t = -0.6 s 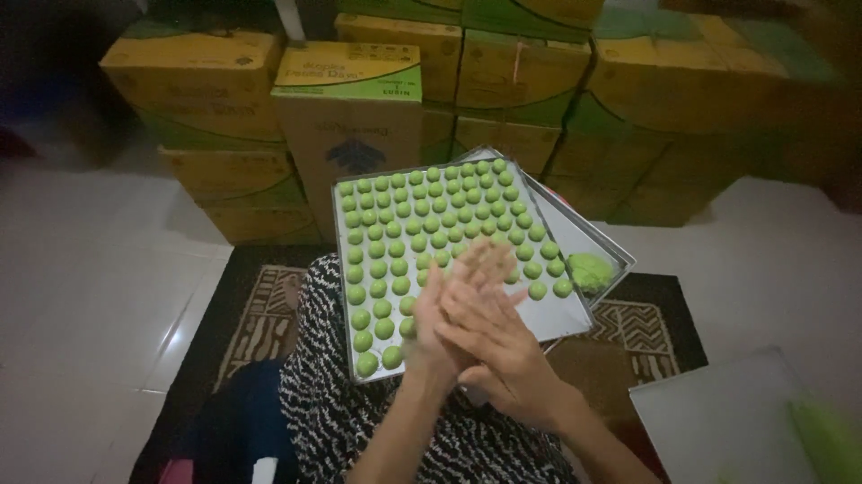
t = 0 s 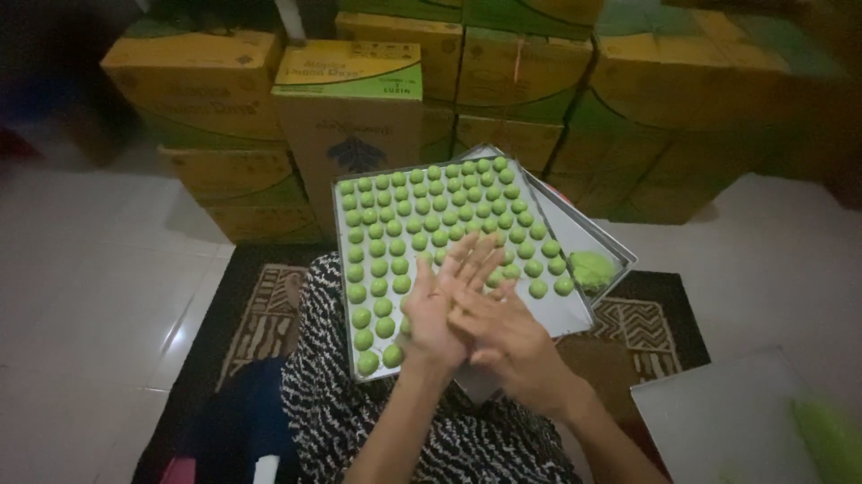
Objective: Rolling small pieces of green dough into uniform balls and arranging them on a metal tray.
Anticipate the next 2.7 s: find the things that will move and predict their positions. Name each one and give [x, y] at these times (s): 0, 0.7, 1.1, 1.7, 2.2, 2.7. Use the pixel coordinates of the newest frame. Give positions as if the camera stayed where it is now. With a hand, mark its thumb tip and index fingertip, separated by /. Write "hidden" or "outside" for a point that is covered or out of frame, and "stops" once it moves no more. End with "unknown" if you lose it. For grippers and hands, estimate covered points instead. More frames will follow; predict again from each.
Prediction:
small green dough ball: hidden hidden hidden hidden [471, 306] [511, 287]
left hand: [417, 257]/[474, 232] [424, 257]/[486, 238] [407, 258]/[471, 230] [433, 258]/[487, 238] [421, 253]/[474, 232] [472, 264]/[501, 248]
right hand: [479, 351]/[449, 323] [477, 348]/[450, 296] [485, 347]/[454, 308] [478, 348]/[453, 308] [500, 331]/[470, 303] [505, 303]/[509, 275]

